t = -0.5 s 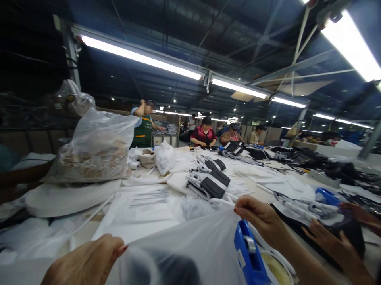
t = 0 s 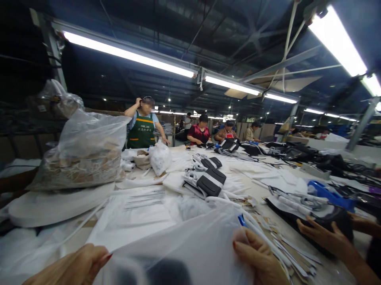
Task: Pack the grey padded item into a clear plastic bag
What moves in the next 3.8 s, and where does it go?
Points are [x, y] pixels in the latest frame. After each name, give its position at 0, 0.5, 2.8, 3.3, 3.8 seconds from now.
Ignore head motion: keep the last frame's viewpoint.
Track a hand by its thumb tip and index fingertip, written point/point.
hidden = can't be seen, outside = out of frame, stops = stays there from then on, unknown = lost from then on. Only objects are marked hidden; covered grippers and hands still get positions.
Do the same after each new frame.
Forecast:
clear plastic bag with grey padded item: [173, 263] outside outside outside outside
right hand: [233, 240]/[234, 242] outside/[140, 239] unknown

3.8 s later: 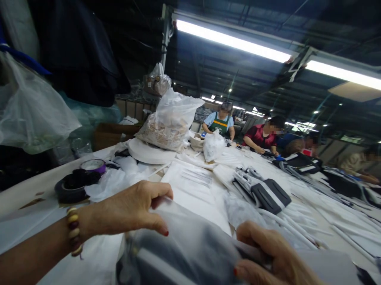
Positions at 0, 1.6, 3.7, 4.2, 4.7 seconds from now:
clear plastic bag with grey padded item: [182, 249] [197, 217] [180, 248] [182, 247] [183, 242]
left hand: [168, 232]/[168, 208] [178, 193]/[178, 190] outside outside [186, 275]/outside
right hand: [236, 261]/[241, 252] [228, 210]/[227, 201] unknown

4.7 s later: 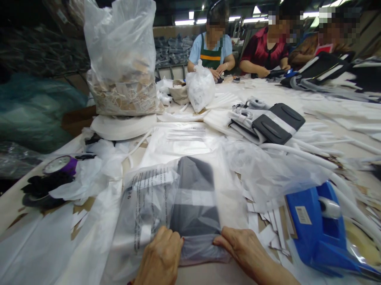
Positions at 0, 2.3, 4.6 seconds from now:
clear plastic bag with grey padded item: [174, 210] [168, 209] [166, 213]
left hand: [179, 241]/[180, 255] [174, 239]/[181, 248] [101, 265]/[102, 284]
right hand: [217, 238]/[226, 245] [204, 249]/[209, 260] [202, 263]/[188, 249]

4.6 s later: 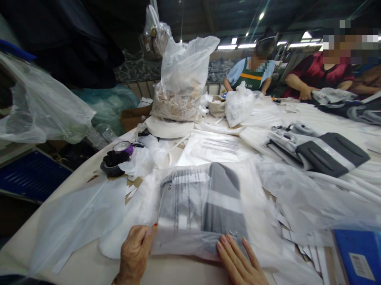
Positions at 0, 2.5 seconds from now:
clear plastic bag with grey padded item: [202, 207] [186, 204]
right hand: [233, 265]/[217, 248] [167, 240]/[173, 249]

